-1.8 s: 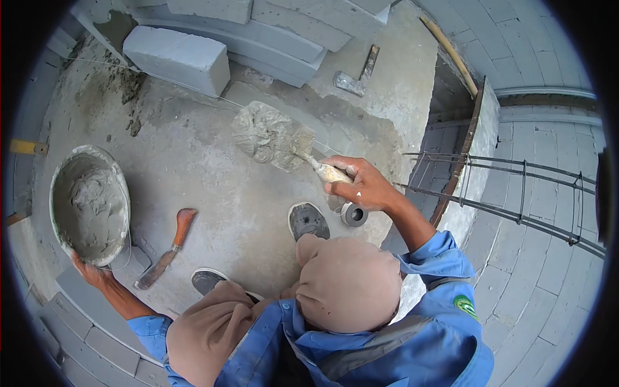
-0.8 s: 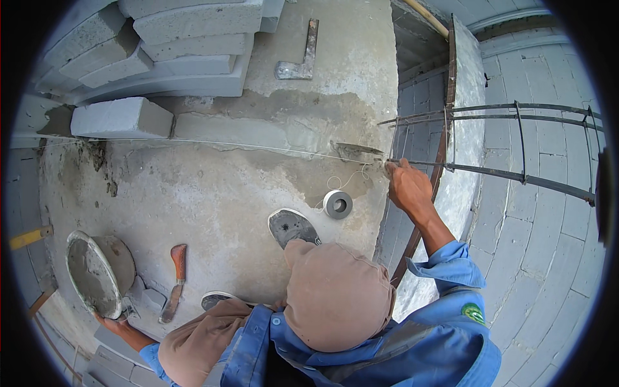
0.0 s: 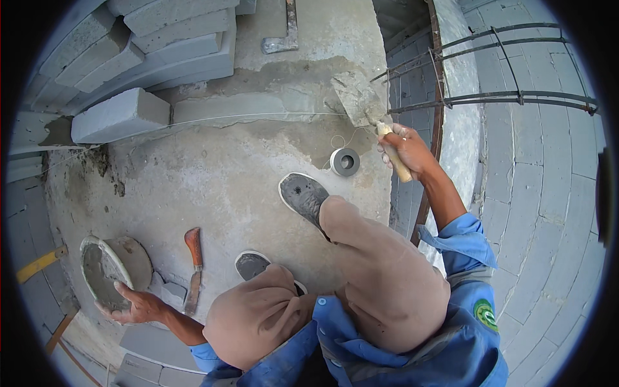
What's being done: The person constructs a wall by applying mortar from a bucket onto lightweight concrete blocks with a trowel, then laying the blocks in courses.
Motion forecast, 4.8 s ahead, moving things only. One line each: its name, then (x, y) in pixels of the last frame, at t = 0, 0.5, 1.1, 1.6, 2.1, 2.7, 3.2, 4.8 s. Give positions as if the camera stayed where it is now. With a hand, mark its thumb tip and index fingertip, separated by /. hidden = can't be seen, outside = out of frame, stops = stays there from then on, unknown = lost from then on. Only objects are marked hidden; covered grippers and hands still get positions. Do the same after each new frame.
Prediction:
white mortar bucket: (115, 272) (114, 258) stops
wooden-handled trowel: (370, 116) (392, 131) (345, 159) (344, 160) (342, 143) (337, 137) (327, 140) (335, 140)
spool of string: (344, 162) (344, 162) (350, 171) (376, 195) stops
left hand: (116, 282)/(99, 298) (302, 204)/(304, 177) (344, 188)/(350, 159) (327, 232)/(338, 212) (227, 256)/(223, 193) (197, 268)/(187, 208) (198, 270)/(190, 210) (204, 279)/(192, 223)
right hand: (380, 138)/(379, 136) (396, 161)/(394, 154) (358, 199)/(356, 182) (342, 182)/(347, 179) (332, 155)/(333, 159) (335, 138)/(331, 144) (322, 147)/(320, 150) (331, 144)/(330, 148)

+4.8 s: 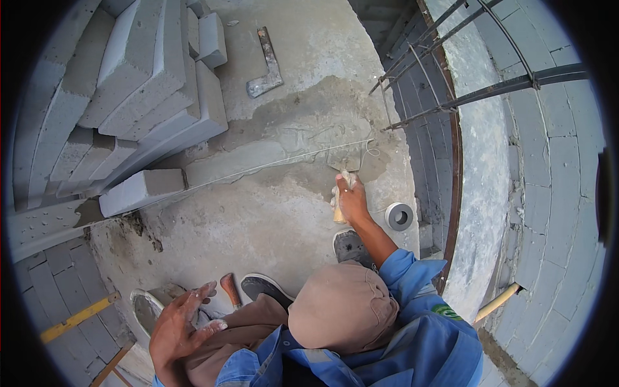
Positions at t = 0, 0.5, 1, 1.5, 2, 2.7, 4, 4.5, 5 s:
wooden-handled trowel: (344, 168) (352, 165) (346, 169) (301, 186) (311, 181) (313, 176) (279, 186) (287, 179) (241, 180)
left hand: (221, 329)/(207, 286) (223, 331)/(208, 287) (224, 334)/(211, 290) (226, 332)/(213, 288) (228, 334)/(213, 293) (228, 339)/(216, 296) (230, 342)/(216, 299) (230, 343)/(216, 299) (234, 345)/(218, 298)
right hand: (340, 174)/(341, 178) (340, 180)/(346, 180) (339, 180)/(343, 181) (303, 203)/(314, 194) (308, 192)/(310, 196) (313, 182)/(315, 189) (276, 200)/(281, 203) (303, 211)/(301, 191) (260, 203)/(260, 185)

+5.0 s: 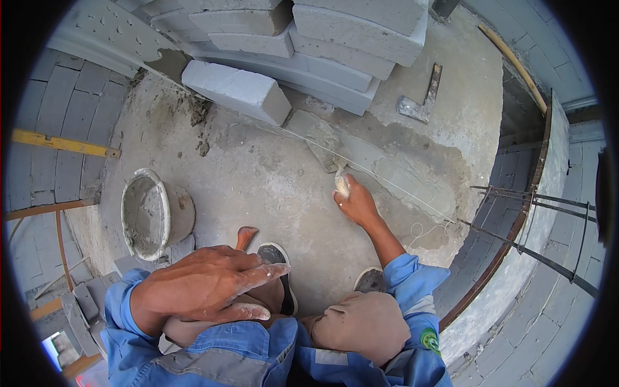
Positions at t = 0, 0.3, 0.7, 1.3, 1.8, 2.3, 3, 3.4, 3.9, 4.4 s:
wooden-handled trowel: (335, 163) (326, 174) (325, 184) (451, 196) (470, 191) (438, 178) (403, 166) (427, 177) (370, 223) (399, 213)
left hand: (264, 320)/(284, 266) (260, 317)/(278, 266) (261, 331)/(287, 280) (290, 324)/(318, 275) (311, 342)/(346, 303) (305, 363)/(328, 347) (291, 378)/(318, 368) (279, 375)/(308, 374) (264, 354)/(302, 363) (284, 363)/(315, 364)
right hand: (335, 194)/(344, 180) (329, 205)/(336, 190) (332, 215)/(339, 201) (443, 233)/(453, 219) (469, 208)/(469, 208) (453, 197)/(453, 192) (422, 188)/(424, 187) (436, 217)/(439, 206) (368, 248)/(371, 248) (388, 228)/(392, 232)

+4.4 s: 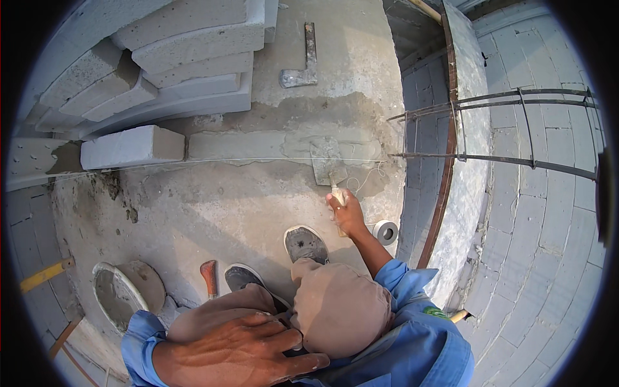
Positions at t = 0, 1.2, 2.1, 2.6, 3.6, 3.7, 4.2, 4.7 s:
wooden-handled trowel: (331, 177) (342, 177) (271, 178) (236, 181) (322, 126) (321, 122) (351, 109) (307, 145)
left hand: (290, 371)/(316, 359) (297, 370)/(336, 355) (264, 368)/(288, 354) (263, 367)/(281, 355) (274, 340)/(288, 310) (277, 334)/(287, 300) (277, 322)/(269, 281) (296, 289)/(295, 263)
right hand: (327, 196)/(334, 197) (338, 184)/(337, 191) (273, 193)/(277, 195) (244, 189)/(250, 192) (349, 168)/(345, 149) (350, 162)/(347, 145) (368, 136)/(372, 119) (331, 168)/(332, 160)

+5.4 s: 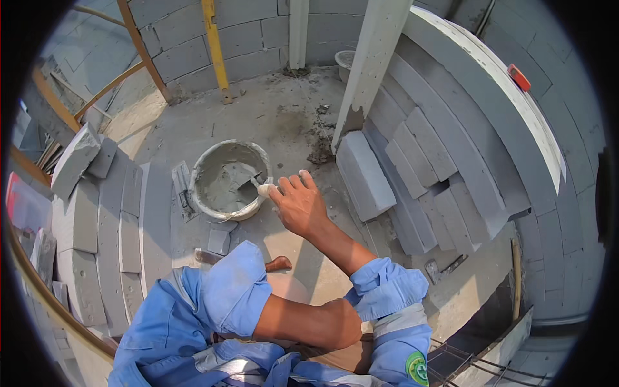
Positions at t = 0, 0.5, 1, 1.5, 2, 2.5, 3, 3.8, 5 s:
long lightweight concrete block: (488, 102) (488, 102) (494, 103) (537, 121) (544, 139) (545, 128) (572, 233) (434, 292) (422, 290)
left hand: (341, 340)/(344, 332) (391, 322)/(405, 300) (486, 107)/(446, 66) (507, 116)/(510, 74) (510, 83)/(533, 57) (509, 77)/(526, 50) unknown
right hand: (286, 198)/(284, 187) (529, 200)/(571, 185) (521, 200)/(550, 181) (563, 247)/(587, 223) (577, 203)/(588, 197) unknown

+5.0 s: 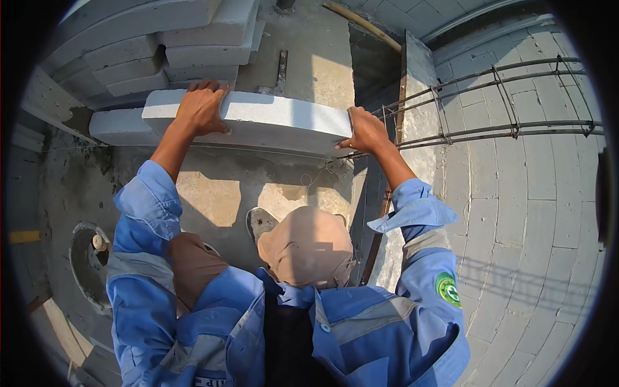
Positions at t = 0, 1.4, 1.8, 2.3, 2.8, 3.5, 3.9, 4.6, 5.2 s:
wooden-handled trowel: (99, 246) (99, 246) (99, 246) (99, 246) (94, 251) (104, 282) (74, 273) (195, 142) (160, 149)
long lightweight concrete block: (253, 121) (214, 196) (206, 214) (186, 204) (186, 188) (166, 196) (191, 186) (205, 217) (203, 236)
left hand: (222, 135)/(225, 88) (197, 213)/(198, 175) (198, 225)/(197, 202) (215, 188)/(214, 179) (216, 183)/(210, 167) (182, 247)/(172, 233) (217, 183)/(212, 171) (205, 214)/(205, 205) (201, 241)/(200, 225)
right hand: (338, 147)/(352, 116) (336, 211)/(342, 177) (324, 212)/(323, 188) (109, 223)/(93, 208) (108, 239)/(104, 231) (116, 273)/(117, 264) (83, 261)/(91, 258) (204, 151)/(207, 153) (132, 161)/(143, 162)

